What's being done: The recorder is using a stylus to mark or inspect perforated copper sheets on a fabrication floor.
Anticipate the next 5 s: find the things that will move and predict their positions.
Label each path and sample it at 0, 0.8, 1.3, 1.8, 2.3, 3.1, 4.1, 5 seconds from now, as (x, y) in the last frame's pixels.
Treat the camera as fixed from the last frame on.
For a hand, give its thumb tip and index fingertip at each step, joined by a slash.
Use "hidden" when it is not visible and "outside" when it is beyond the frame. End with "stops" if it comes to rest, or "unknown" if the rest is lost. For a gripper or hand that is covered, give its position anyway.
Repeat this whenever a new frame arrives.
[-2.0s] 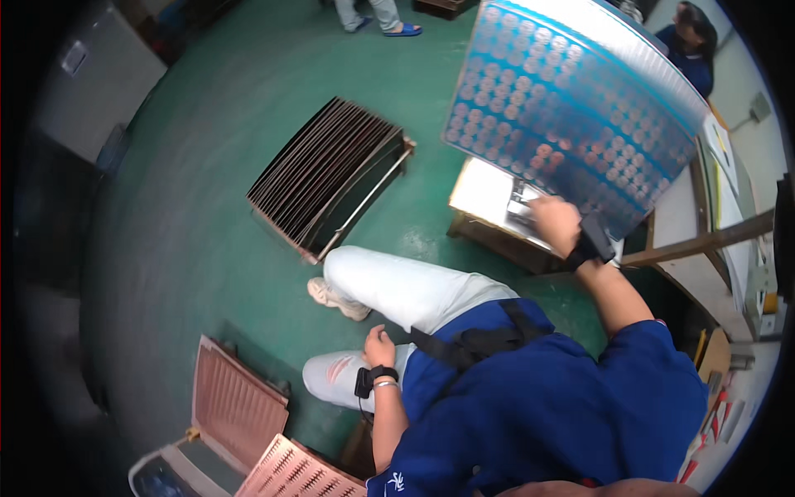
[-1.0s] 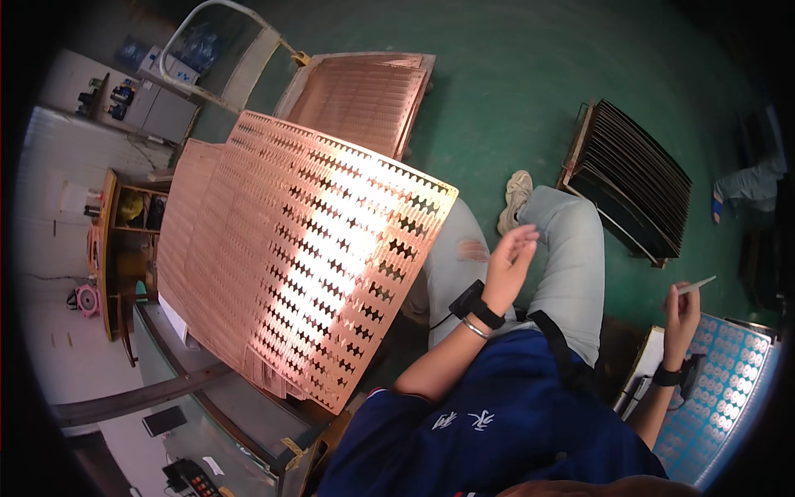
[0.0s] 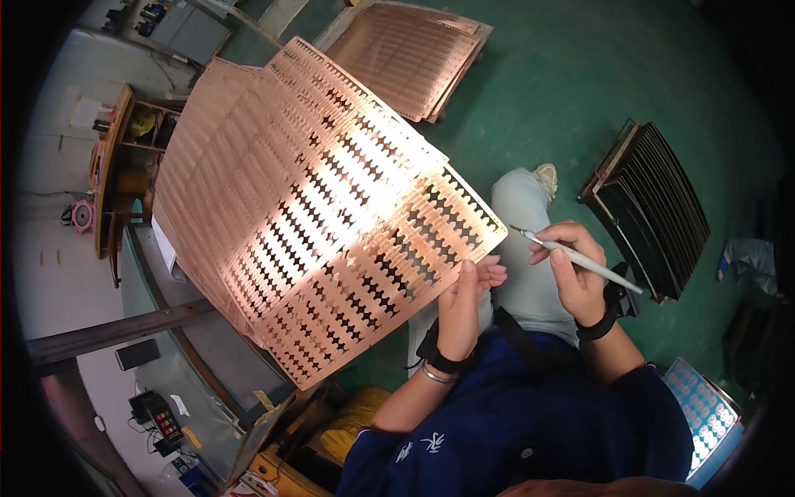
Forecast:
pale gray stylus: (578, 258) (535, 262) (531, 262) (528, 255) (540, 259) (526, 277) (536, 245) (553, 209)
perforated copper sheet: (342, 224) (336, 199) (335, 195) (334, 195) (334, 191) stops
right hand: (550, 249)/(546, 238) (507, 241)/(512, 230) (504, 241)/(507, 229) (503, 237)/(506, 224) (511, 241)/(516, 229) (505, 257)/(500, 234) (508, 230)/(508, 215) (522, 208)/(521, 204)

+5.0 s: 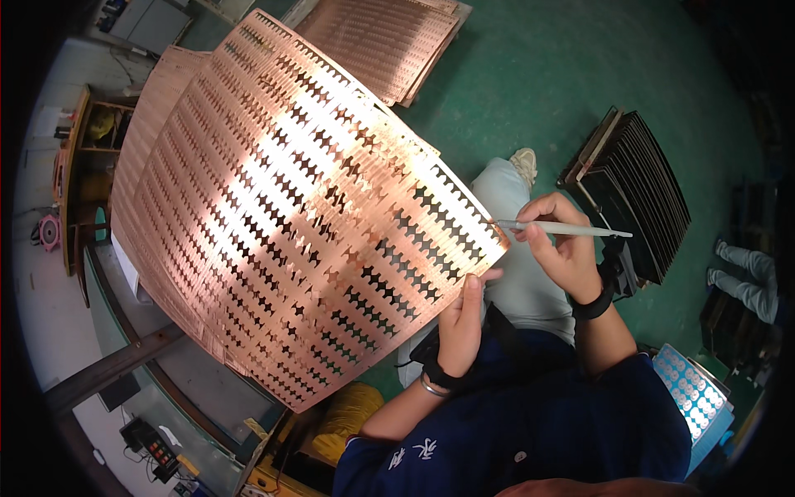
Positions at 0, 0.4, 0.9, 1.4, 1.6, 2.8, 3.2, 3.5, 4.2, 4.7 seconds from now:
pale gray stylus: (562, 229) (560, 224) (557, 212) (560, 208) (557, 206) (555, 206) (562, 209) (559, 210) (560, 213) (563, 230)
right hand: (527, 226)/(525, 221) (523, 224)/(523, 217) (523, 219)/(519, 215) (523, 216)/(520, 211) (524, 212)/(520, 207) (532, 207)/(524, 201) (538, 206)/(530, 198) (536, 209)/(528, 201) (536, 209)/(526, 202) (535, 221)/(530, 215)

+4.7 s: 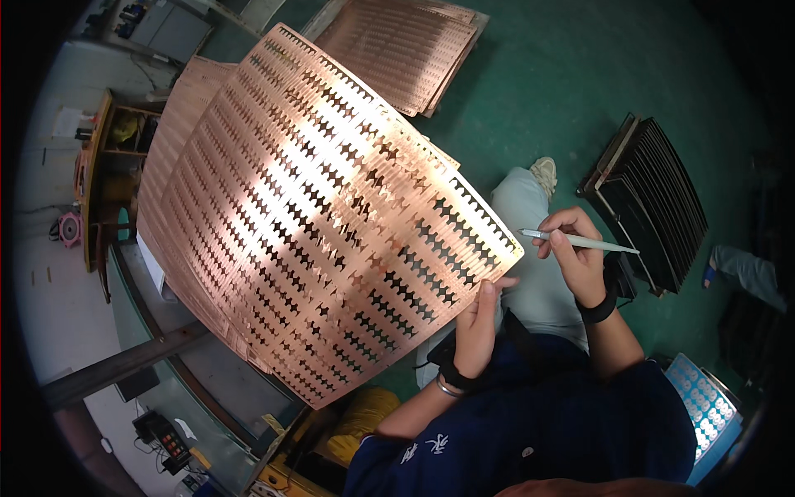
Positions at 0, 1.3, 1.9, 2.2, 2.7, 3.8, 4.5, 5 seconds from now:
pale gray stylus: (578, 241) (563, 257) (556, 267) (575, 250) (588, 235) (502, 279) (495, 277) (481, 271)
perforated copper sheet: (329, 215) (325, 216) (326, 215) (327, 215) (322, 214) (317, 227) (324, 235) (326, 236)
left hand: (485, 284)/(510, 280) (487, 284)/(513, 281) (485, 284)/(512, 280) (487, 283)/(513, 280) (494, 279)/(517, 275) (485, 309)/(501, 295) (470, 305)/(496, 291) unknown
right hand: (551, 233)/(546, 227) (526, 248)/(526, 243) (511, 248)/(519, 236) (536, 237)/(541, 237) (563, 222)/(561, 210) (476, 284)/(474, 265) (464, 280)/(465, 277) (449, 273)/(455, 278)

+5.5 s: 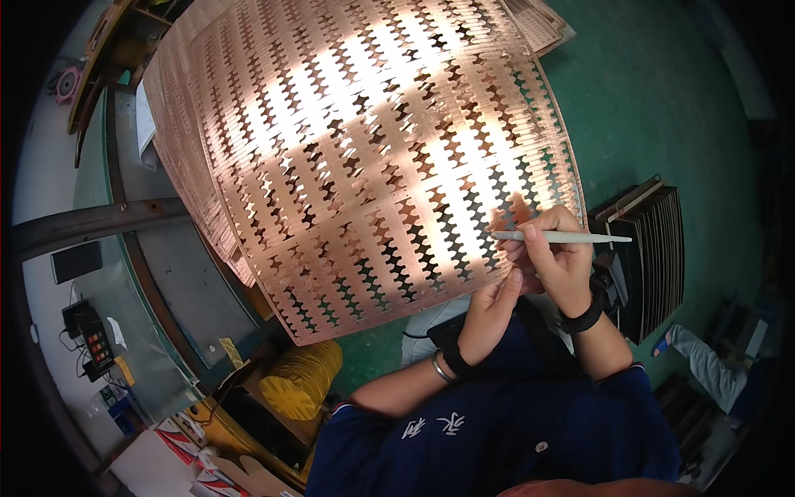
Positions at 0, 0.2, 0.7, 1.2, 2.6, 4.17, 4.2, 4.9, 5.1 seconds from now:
pale gray stylus: (559, 236) (558, 237) (556, 236) (561, 251) (606, 232) (610, 168) (609, 166) (645, 161) (668, 172)
perforated copper sheet: (380, 147) (380, 146) (382, 146) (383, 148) (393, 124) (364, 152) (362, 149) (422, 153) (464, 149)
left hand: (514, 271)/(534, 266) (515, 272)/(534, 266) (515, 271)/(534, 266) (516, 273)/(532, 261) (500, 269)/(522, 273) (257, 315)/(253, 295) (256, 315)/(252, 294) (295, 309)/(295, 279) (338, 289)/(344, 260)
right hand: (526, 230)/(527, 235) (526, 230)/(526, 235) (523, 231)/(521, 235) (530, 242)/(529, 242) (603, 211)/(593, 200) (592, 147)/(574, 129) (590, 144)/(571, 127) (617, 136)/(601, 124) (644, 146)/(630, 135)

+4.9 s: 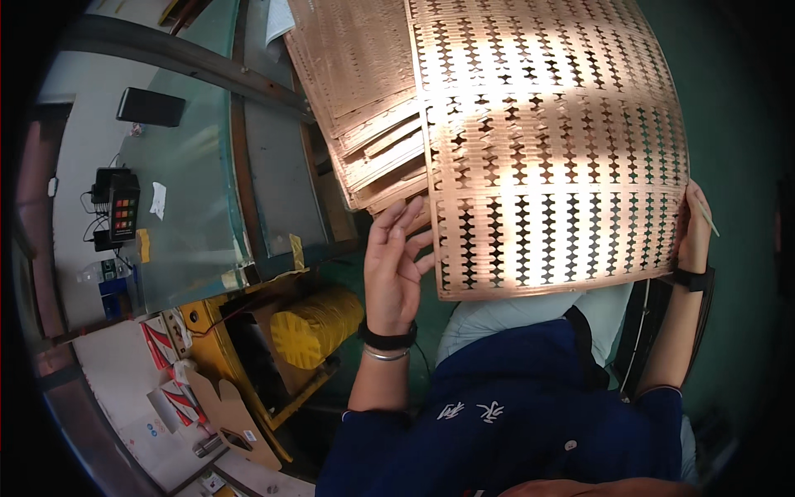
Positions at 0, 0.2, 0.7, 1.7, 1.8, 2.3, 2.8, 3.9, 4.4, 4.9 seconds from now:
pale gray stylus: (706, 216) (719, 233) (725, 255) (718, 294) (722, 297) (727, 297) (724, 306) (701, 300) (695, 293) (745, 279)
perforated copper sheet: (553, 137) (581, 149) (590, 149) (620, 127) (634, 134) (655, 114) (661, 78) (646, 93) (647, 103) (686, 139)
left hand: (395, 228)/(402, 203) (443, 225)/(452, 204) (463, 174)/(480, 167) (451, 178)/(457, 169) (445, 175)/(448, 167) (439, 172)/(444, 158) (444, 171)/(447, 158) (467, 172)/(469, 163) (497, 163)/(502, 159) (525, 171)/(529, 165)
right hand: (689, 188)/(679, 175) (707, 205)/(698, 193) (717, 222)/(710, 211) (717, 263)/(710, 250) (718, 266)/(711, 253) (724, 267)/(716, 254) (723, 277)/(716, 264) (703, 269)/(696, 259) (700, 266)/(695, 252) (752, 253)/(748, 227)

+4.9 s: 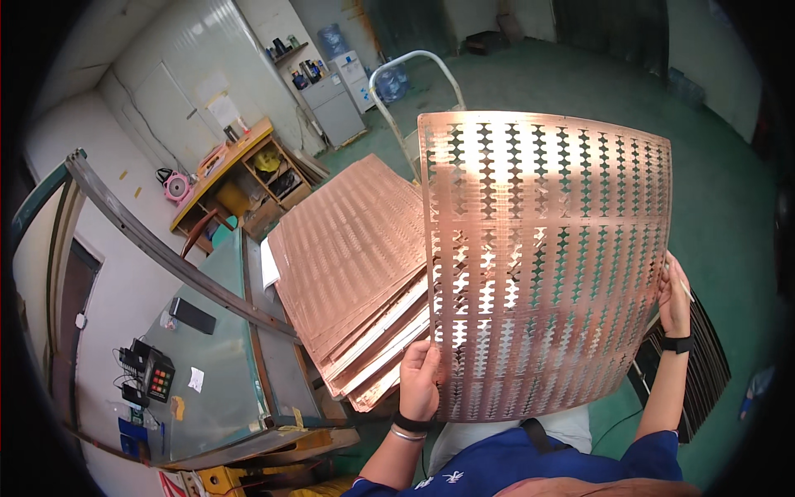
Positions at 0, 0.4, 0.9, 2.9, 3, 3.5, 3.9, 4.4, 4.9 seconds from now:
pale gray stylus: (683, 283) (697, 285) (728, 250) hidden hidden hidden (627, 332) (626, 338) (624, 339)
perforated copper sheet: (547, 258) (559, 249) (558, 195) (461, 330) (461, 330) (463, 335) (464, 333) (468, 325) (476, 317)
left hand: (434, 349)/(437, 344) (437, 334)/(445, 328) (386, 248)/(380, 220) (373, 391)/(396, 382) (372, 394)/(396, 384) (390, 400)/(402, 388) (387, 402)/(398, 391) stops
right hand: (673, 262)/(661, 248) (689, 254)/(681, 247) (718, 207)/(710, 190) (573, 292)/(557, 291) (573, 293)/(558, 292) (578, 301)/(561, 301) (607, 313)/(594, 315) (607, 317)/(598, 326) (606, 320)/(599, 330)

